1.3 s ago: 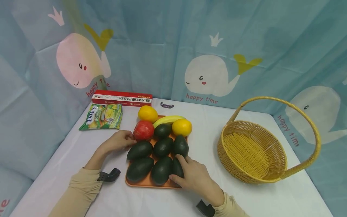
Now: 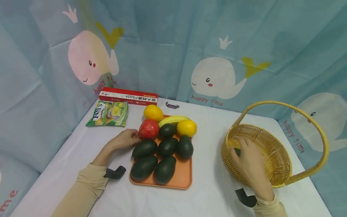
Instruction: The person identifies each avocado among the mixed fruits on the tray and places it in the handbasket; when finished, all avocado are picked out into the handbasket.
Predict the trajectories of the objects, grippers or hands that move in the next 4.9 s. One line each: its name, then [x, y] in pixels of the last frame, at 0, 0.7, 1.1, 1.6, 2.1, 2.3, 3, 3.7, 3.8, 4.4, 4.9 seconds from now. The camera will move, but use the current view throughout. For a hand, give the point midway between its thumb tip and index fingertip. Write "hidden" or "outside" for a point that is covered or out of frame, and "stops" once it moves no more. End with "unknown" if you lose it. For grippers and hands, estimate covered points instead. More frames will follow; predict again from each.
dark green avocado: [238, 147] [235, 159] stops
dark green avocado: [185, 147] [184, 152] [225, 145] [255, 155] [253, 163] [252, 170] stops
dark green avocado: [165, 170] [165, 170] [165, 170] [165, 170] [165, 170] [165, 170] [170, 170] [245, 136] [244, 139] stops

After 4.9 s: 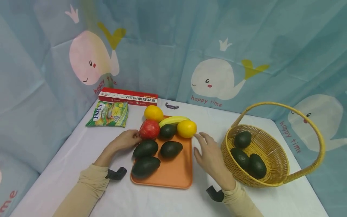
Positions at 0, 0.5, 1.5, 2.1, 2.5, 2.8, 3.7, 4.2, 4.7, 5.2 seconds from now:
dark green avocado: [171, 149] [169, 151] [242, 142] [239, 154] [238, 155] [249, 164] stops
dark green avocado: [145, 168] [145, 168] [145, 168] [145, 168] [145, 168] [145, 168] [147, 170] [166, 165] [235, 140] [235, 149]
right hand: [192, 142] [165, 156] [238, 141] [237, 153] [235, 150] [209, 149] [141, 178] [159, 168] [230, 138] [233, 147]

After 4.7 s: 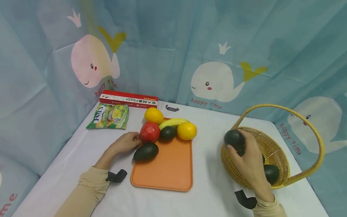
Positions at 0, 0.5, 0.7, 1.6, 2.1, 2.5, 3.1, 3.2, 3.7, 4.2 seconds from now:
dark green avocado: [235, 142] [235, 151] [234, 151] [240, 149] stops
dark green avocado: [168, 134] [168, 134] [168, 134] [167, 134] [168, 142] [204, 144] [240, 151] [239, 152] [239, 156] [235, 154]
right hand: [230, 140] [233, 148] [232, 152] [162, 138] [160, 145] [200, 144] [237, 147] [236, 147] [235, 152] [223, 148]

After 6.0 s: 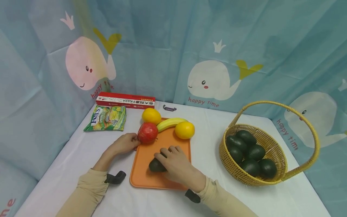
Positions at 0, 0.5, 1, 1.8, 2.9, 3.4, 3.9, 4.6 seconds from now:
dark green avocado: [159, 165] [221, 137] [236, 142] [233, 142] stops
right hand: [155, 164] [215, 137] [234, 139] [231, 142] [227, 144] [227, 144] [229, 143] [228, 146]

